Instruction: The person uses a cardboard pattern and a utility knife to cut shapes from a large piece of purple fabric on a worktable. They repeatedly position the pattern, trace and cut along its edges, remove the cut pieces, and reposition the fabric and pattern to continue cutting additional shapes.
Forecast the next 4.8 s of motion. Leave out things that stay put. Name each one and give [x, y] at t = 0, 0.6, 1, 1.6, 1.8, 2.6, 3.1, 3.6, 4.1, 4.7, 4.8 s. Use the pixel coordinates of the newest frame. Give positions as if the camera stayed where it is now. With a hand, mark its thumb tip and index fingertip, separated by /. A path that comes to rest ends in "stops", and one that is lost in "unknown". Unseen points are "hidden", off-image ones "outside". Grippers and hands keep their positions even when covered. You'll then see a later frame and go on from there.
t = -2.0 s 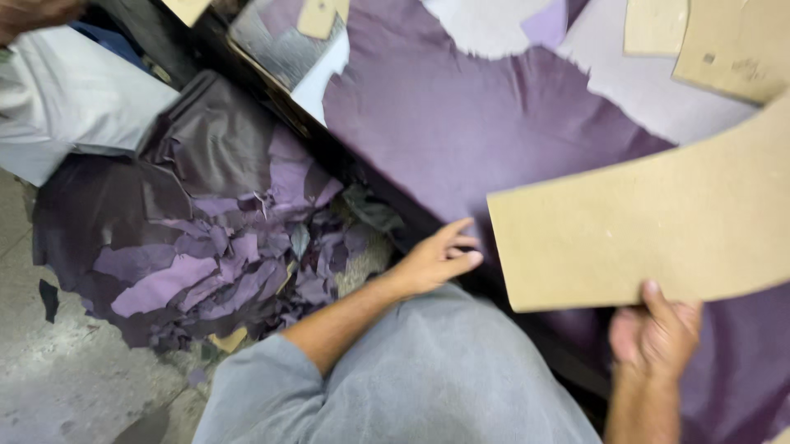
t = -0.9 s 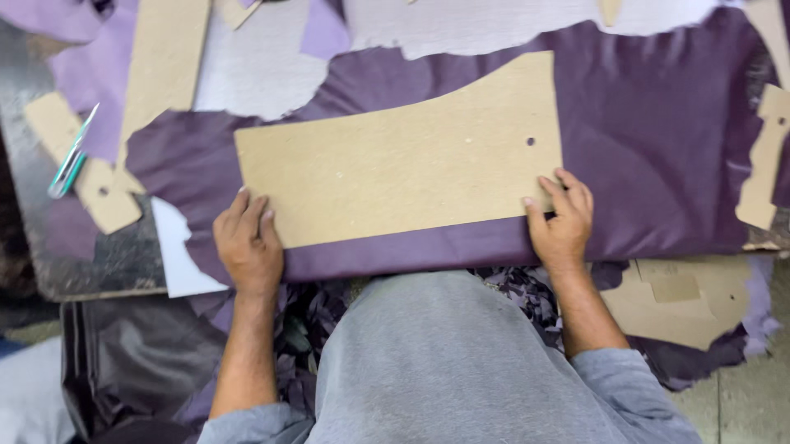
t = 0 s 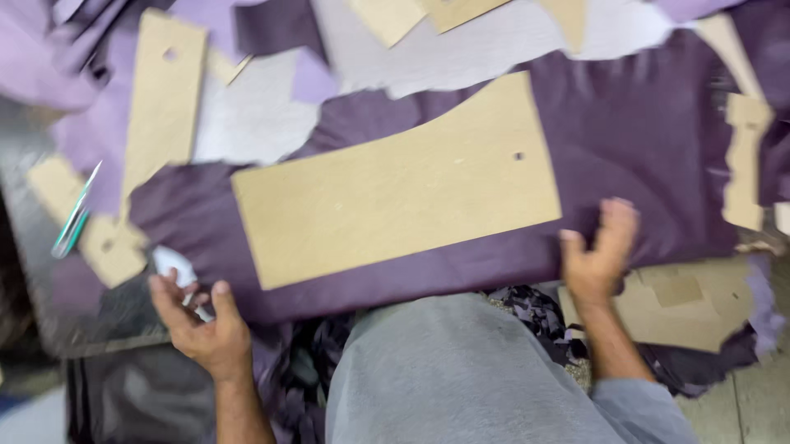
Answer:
large curved cardboard pattern: [407, 191] [407, 191] [407, 191] [407, 191] [407, 191] [407, 191] [407, 191] [407, 191] [407, 191] [407, 177] [407, 174]
large purple leather sheet: [469, 185] [469, 185] [469, 185] [485, 218] [464, 227] [491, 271] [527, 288] [520, 284] [506, 250] [374, 199] [374, 199]
left hand: [222, 284]/[166, 275] outside outside [319, 301]/[307, 290] [334, 303]/[323, 303] [315, 424]/[314, 423] outside outside [309, 412]/[306, 412] [281, 301]/[263, 288] [285, 286]/[265, 270]

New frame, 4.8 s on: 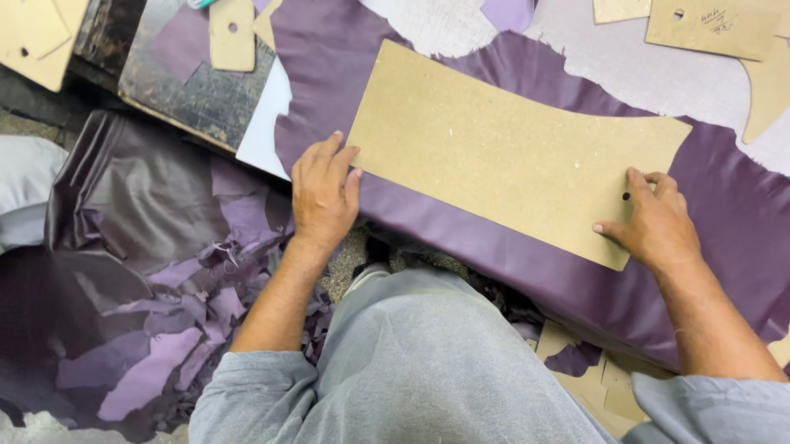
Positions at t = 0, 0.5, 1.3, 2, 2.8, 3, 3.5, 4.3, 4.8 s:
large curved cardboard pattern: [509, 154] [492, 160] [575, 166] [556, 158] [595, 192] [597, 193] [596, 162] [569, 190] [549, 170]
left hand: [357, 174]/[354, 148] [364, 170]/[360, 153] [531, 263]/[560, 254] [497, 260]/[513, 191] [429, 81]/[431, 18] [432, 82]/outside [436, 196]/[425, 136] [318, 170]/[298, 133] [309, 171]/[296, 132]
right hand: [596, 231]/[634, 169] [602, 241]/[652, 151] [606, 203]/[612, 166] [490, 230]/[489, 216] [541, 253]/[534, 234] [538, 254]/[532, 246] [549, 227]/[540, 201] [534, 206]/[513, 186] [496, 192]/[481, 175]

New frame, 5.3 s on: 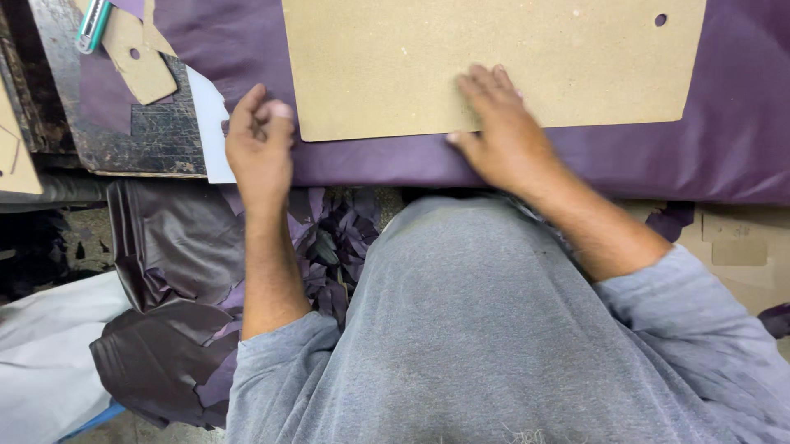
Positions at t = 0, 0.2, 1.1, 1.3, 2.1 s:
large curved cardboard pattern: [488, 55] [485, 53] [523, 63] [525, 64] [497, 60]
left hand: [275, 107]/[264, 83] [312, 122]/[286, 83] [313, 76]/[313, 30] [316, 66]/[315, 22] [307, 36]/[309, 10]
right hand: [455, 139]/[467, 77] [570, 123]/[606, 69] [624, 138]/[663, 103] [627, 140]/[663, 107] [623, 134]/[653, 101]

